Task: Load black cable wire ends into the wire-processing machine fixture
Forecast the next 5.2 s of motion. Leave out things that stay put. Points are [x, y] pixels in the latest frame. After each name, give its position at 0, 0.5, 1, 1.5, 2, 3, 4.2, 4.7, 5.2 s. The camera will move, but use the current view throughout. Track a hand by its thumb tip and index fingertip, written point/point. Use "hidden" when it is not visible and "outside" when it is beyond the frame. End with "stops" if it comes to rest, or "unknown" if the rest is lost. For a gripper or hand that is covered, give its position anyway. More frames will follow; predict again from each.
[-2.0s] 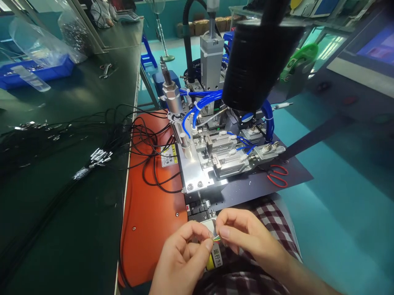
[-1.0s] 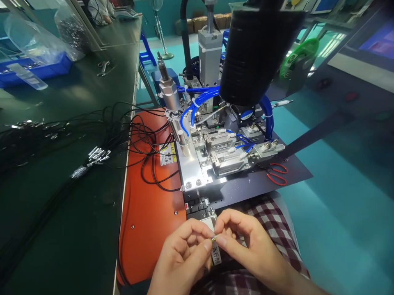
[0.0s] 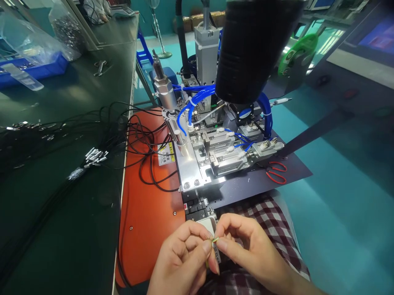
black cable with colored wire ends: [214, 240] [213, 240] [211, 240] [213, 242] [212, 241] [213, 241] [205, 203] stops
left hand: [215, 235]/[210, 244] [216, 238]/[211, 244] [212, 234]/[209, 243] [217, 236]/[210, 245] [214, 235]/[210, 244] [215, 237]/[214, 240] [190, 216]/[203, 205] [190, 218]/[202, 206] [188, 218]/[201, 207]
right hand: [214, 241]/[220, 246] [214, 240]/[219, 244] [211, 244]/[216, 248] [214, 243]/[218, 245] [215, 244]/[217, 249] [217, 233]/[223, 246] [208, 197]/[213, 206] stops

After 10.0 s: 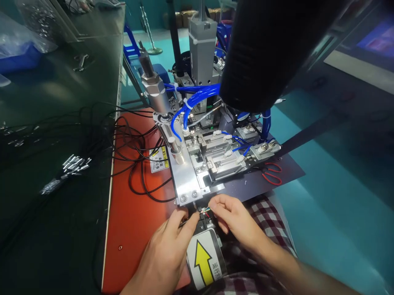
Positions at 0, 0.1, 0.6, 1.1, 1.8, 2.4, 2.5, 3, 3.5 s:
black cable with colored wire ends: [203, 213] [204, 213] [202, 213] [201, 211] [202, 211] [197, 209] [192, 210] [187, 210] [181, 211]
left hand: [180, 231]/[199, 214] [180, 230]/[200, 214] [184, 228]/[199, 213] [182, 233]/[198, 214] [184, 228]/[199, 212] [174, 237]/[190, 213] [162, 250]/[166, 220] [154, 249]/[158, 220] [155, 243]/[158, 216]
right hand: [208, 207]/[210, 214] [208, 211]/[210, 217] [210, 206]/[213, 216] [204, 204]/[209, 213] [206, 199]/[209, 215] [202, 199]/[205, 210] [202, 199]/[205, 209] [208, 194]/[205, 204] [226, 210]/[223, 218]

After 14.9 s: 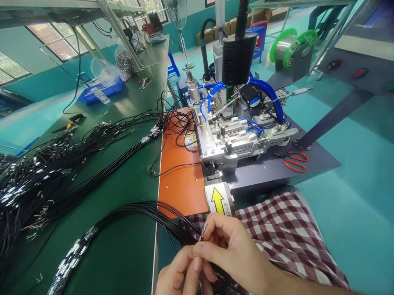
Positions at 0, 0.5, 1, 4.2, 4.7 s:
bundle of black cables with silver connectors: [132, 209] [125, 210] [125, 211] [150, 205] [150, 205]
right hand: [192, 245]/[204, 243] [184, 249]/[195, 244] outside/[215, 270] unknown

